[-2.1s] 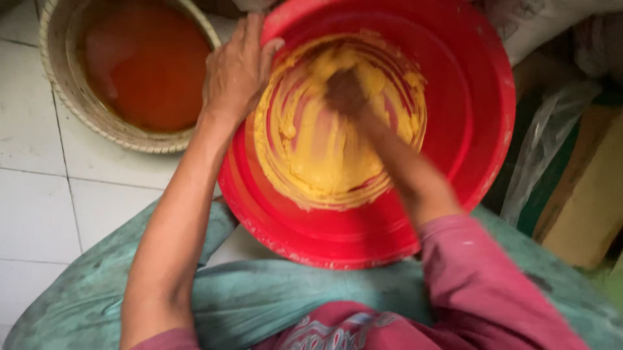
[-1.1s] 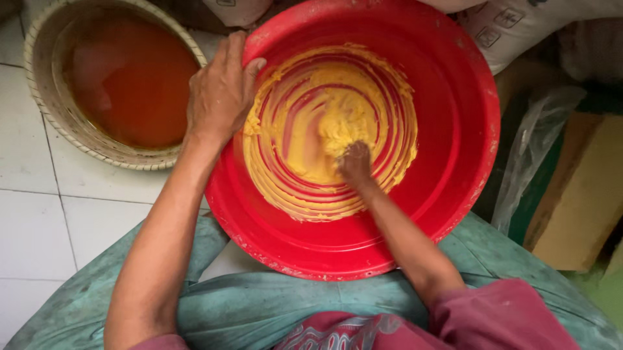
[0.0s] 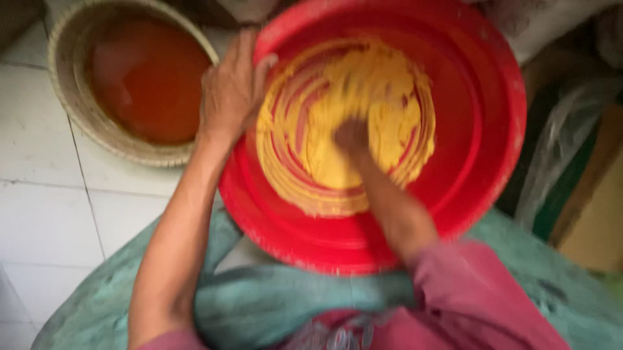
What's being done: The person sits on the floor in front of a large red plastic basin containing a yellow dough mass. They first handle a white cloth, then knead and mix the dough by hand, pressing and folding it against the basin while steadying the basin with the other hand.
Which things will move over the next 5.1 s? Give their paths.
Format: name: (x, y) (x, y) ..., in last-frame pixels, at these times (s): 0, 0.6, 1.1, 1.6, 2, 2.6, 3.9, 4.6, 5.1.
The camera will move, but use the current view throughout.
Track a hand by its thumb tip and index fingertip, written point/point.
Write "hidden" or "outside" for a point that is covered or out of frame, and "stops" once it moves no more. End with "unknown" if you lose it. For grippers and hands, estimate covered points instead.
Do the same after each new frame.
large red plastic basin: (370, 128) (370, 139) (368, 134) (371, 131) (371, 133) (369, 135) (368, 148) stops
left hand: (275, 53)/(255, 29) (274, 51)/(249, 12) (234, 138)/(204, 105) (244, 124)/(226, 81) (248, 106)/(249, 59) (247, 110)/(251, 65) (252, 104)/(254, 54) (276, 113)/(256, 57) (278, 119)/(258, 61)
right hand: (326, 143)/(334, 140) (301, 103)/(310, 90) (366, 104)/(376, 103) (320, 188)/(319, 178) (336, 90)/(350, 74) (329, 109)/(332, 95) (304, 113)/(309, 103) (281, 128)/(282, 118) (355, 134)/(358, 118)

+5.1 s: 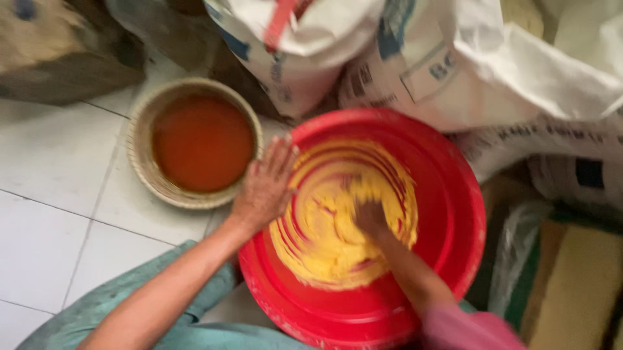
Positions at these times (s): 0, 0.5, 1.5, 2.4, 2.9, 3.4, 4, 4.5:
large red plastic basin: (362, 228) (362, 224) (363, 218) (363, 212) (363, 215) stops
right hand: (347, 222)/(351, 209) (341, 223)/(344, 220) (302, 226)/(308, 223) (297, 196)/(302, 184) (350, 200)/(360, 189) (331, 194)/(342, 182) (305, 224)/(314, 216) (331, 224)/(333, 223)

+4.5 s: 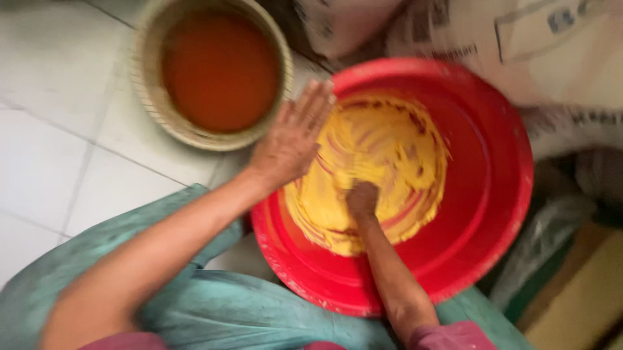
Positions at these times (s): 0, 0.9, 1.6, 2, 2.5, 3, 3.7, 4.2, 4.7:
large red plastic basin: (390, 187) (397, 180) (398, 169) (395, 167) (398, 176) (397, 177) (398, 173) (396, 177) (397, 182)
left hand: (312, 145)/(331, 93) (316, 146)/(324, 103) (317, 143)/(326, 99) (319, 149)/(326, 104) (316, 144)/(322, 114) (314, 142)/(321, 106) (311, 142)/(316, 105) (314, 139)/(324, 99) (313, 139)/(326, 99)
right hand: (344, 184)/(347, 182) (358, 218)/(364, 206) (361, 160)/(374, 149) (325, 190)/(332, 178) (370, 225)/(377, 226) (343, 169)/(355, 153) (359, 170)/(372, 163) (349, 166)/(360, 159) (346, 153)/(356, 148)

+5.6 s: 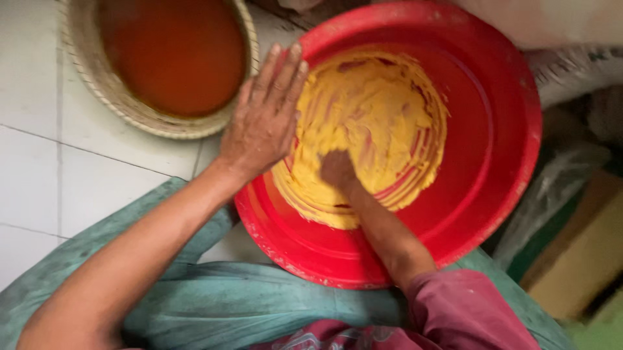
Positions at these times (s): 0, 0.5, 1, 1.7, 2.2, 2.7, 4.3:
large red plastic basin: (387, 145) (365, 167) stops
yellow dough: (359, 140) (359, 127) (281, 115) (279, 120) (277, 123) (285, 126) (370, 127)
right hand: (314, 161)/(320, 156) (319, 122)/(328, 105) (319, 135)/(328, 119) (338, 149)/(345, 139) (339, 154)/(345, 146) (352, 166)/(357, 159) (308, 140)/(313, 138)

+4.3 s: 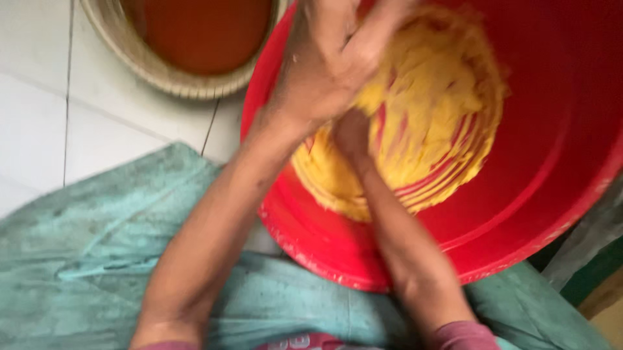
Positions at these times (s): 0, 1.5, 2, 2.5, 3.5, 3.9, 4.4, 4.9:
large red plastic basin: (433, 117) (421, 131) (427, 126) (430, 116) (426, 118) (433, 128) (427, 140) (429, 142)
yellow dough: (404, 112) (386, 135) (390, 132) (392, 131) (386, 124) (393, 127) (382, 133) (385, 133)
left hand: outside (315, 36)/outside (318, 42)/outside (312, 43)/outside (324, 41)/outside (327, 29)/outside (312, 36)/outside (311, 38)/outside
right hand: (333, 123)/(339, 121) (359, 167)/(363, 151) (344, 158)/(345, 152) (323, 150)/(327, 142) (368, 134)/(383, 108) (387, 105)/(408, 85) (351, 113)/(374, 97) (336, 108)/(353, 111)

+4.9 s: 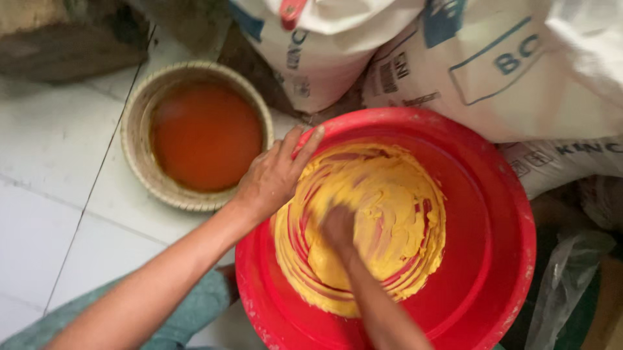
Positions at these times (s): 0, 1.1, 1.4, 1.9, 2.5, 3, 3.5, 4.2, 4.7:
right hand: (317, 208)/(332, 210) (386, 223)/(399, 219) (331, 186)/(344, 174) (365, 248)/(368, 235) (361, 206)/(369, 203) (356, 199)/(363, 198) (364, 184)/(371, 177) (318, 188)/(323, 174) (364, 198)/(376, 186)

